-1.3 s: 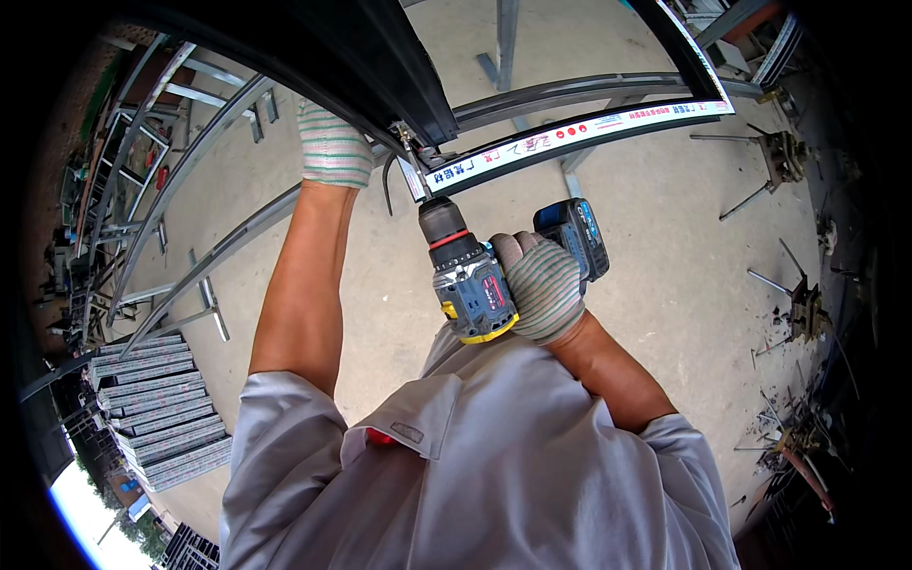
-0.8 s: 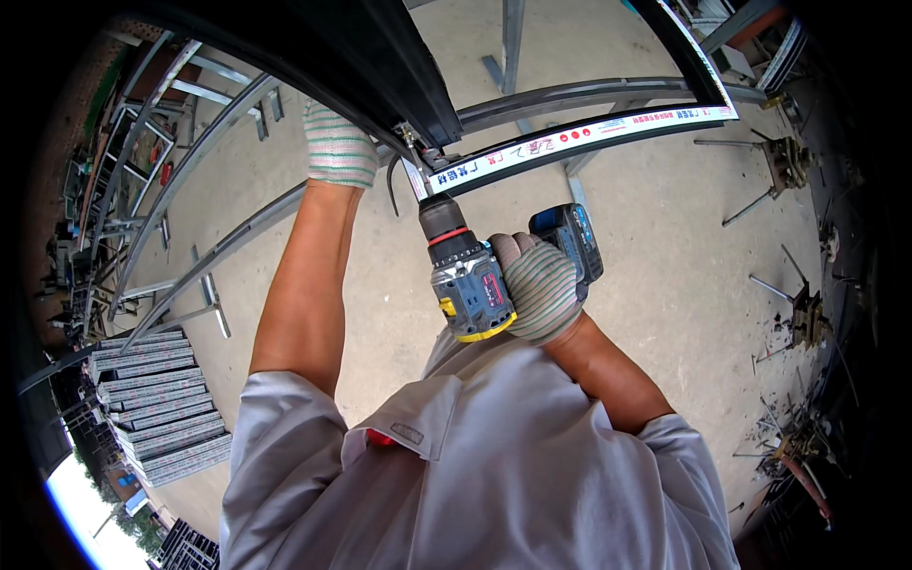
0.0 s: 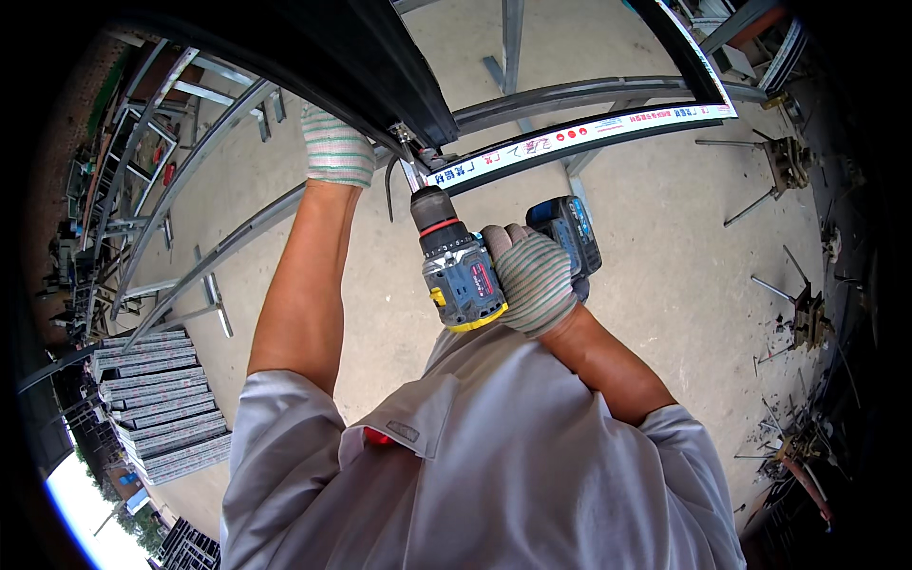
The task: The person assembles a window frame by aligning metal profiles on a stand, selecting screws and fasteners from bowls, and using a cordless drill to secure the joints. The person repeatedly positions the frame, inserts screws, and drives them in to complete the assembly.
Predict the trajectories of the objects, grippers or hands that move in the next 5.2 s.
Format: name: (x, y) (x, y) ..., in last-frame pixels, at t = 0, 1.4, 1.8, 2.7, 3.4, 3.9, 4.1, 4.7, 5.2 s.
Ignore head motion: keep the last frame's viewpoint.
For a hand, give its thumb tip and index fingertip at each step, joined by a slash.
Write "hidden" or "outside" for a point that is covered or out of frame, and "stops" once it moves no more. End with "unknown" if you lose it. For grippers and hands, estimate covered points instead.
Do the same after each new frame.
grey and yellow cordless drill: (466, 275) (684, 294) (699, 361) (759, 305) (795, 181) (762, 94) (738, 53) outside outside
black hinged window sash: (339, 63) outside stops
left hand: (326, 67)/(352, 55) (531, 208)/(564, 218) (696, 176)/(713, 190) (809, 143)/(812, 164) (761, 56)/(768, 70) outside outside outside outside
right hand: (486, 270)/(491, 243) (682, 295)/(675, 289) (689, 367)/(688, 365) (751, 304)/(751, 303) (786, 170)/(782, 169) (753, 89)/(751, 90) (738, 59)/(735, 59) outside outside

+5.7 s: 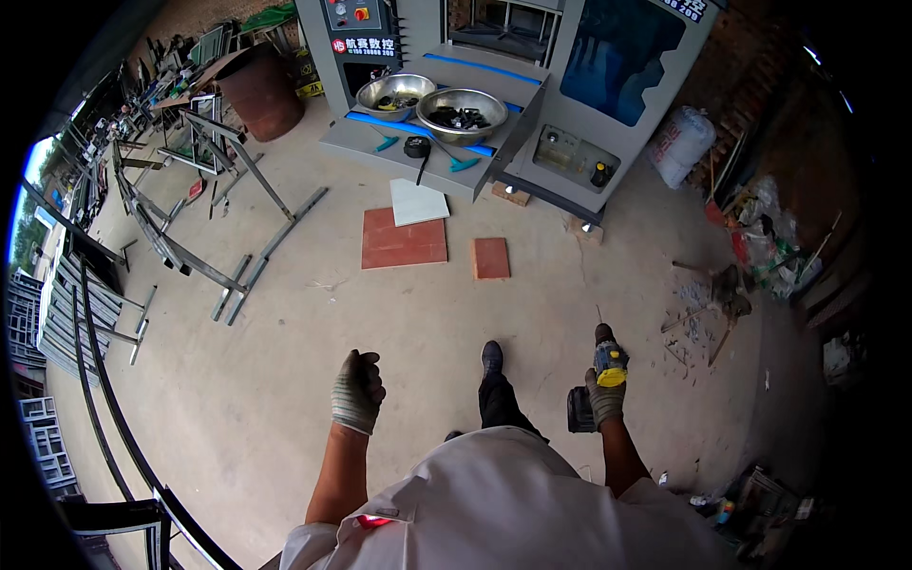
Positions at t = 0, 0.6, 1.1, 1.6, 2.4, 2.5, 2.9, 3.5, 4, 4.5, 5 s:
grey and yellow cordless drill: (608, 365) (565, 85) (519, 64) (510, 60) (512, 63) (512, 62) (512, 62) (508, 61) stops
left hand: (354, 352)/(372, 360) (350, 271)/(368, 271) (361, 191)/(379, 195) (367, 148)/(380, 152) (367, 79)/(386, 80) (371, 76)/(381, 78) (377, 128)/(385, 134) (397, 156)/(400, 164) (397, 163)/(398, 167) (404, 159)/(404, 164) (388, 158)/(377, 153)
right hand: (589, 368)/(605, 360) (541, 100)/(560, 94) (504, 80)/(511, 77) (501, 75)/(506, 74) (499, 82)/(506, 79) (499, 79)/(505, 76) (499, 74)/(506, 74) (493, 75)/(501, 73) (510, 99)/(521, 92) (469, 185)/(461, 165) (467, 186)/(460, 167)

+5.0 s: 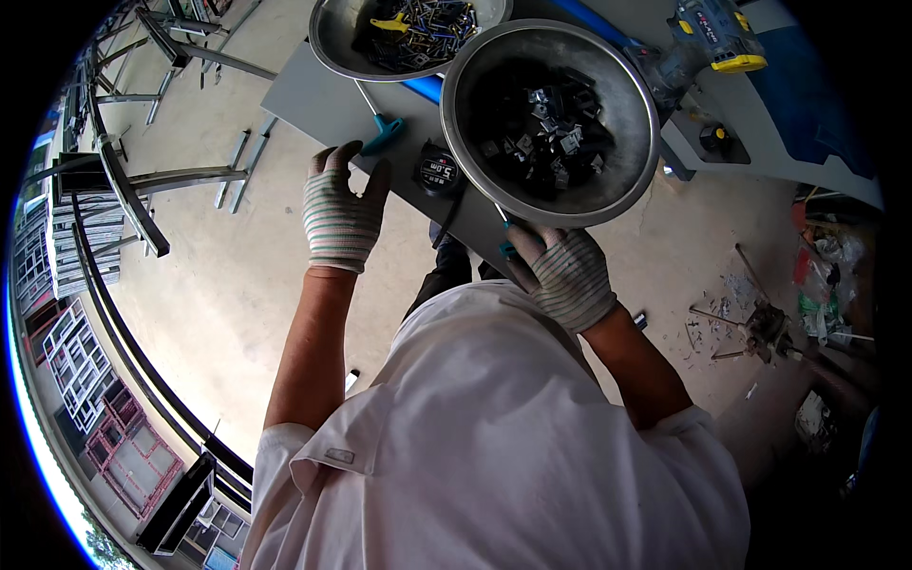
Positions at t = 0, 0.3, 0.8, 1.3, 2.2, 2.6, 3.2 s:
teal T-handle hex key: (382, 133) (375, 130) (482, 245) (653, 239) stops
left hand: (381, 166)/(362, 150) (383, 156)/(370, 150) (455, 265)/(448, 240) (533, 161)/(548, 140) (554, 97)/(562, 87) (536, 77)/(549, 80) (554, 96)/(523, 101)
right hand: (519, 259)/(516, 227) (521, 259)/(521, 227) (490, 266)/(504, 223) (654, 219)/(644, 217) stops

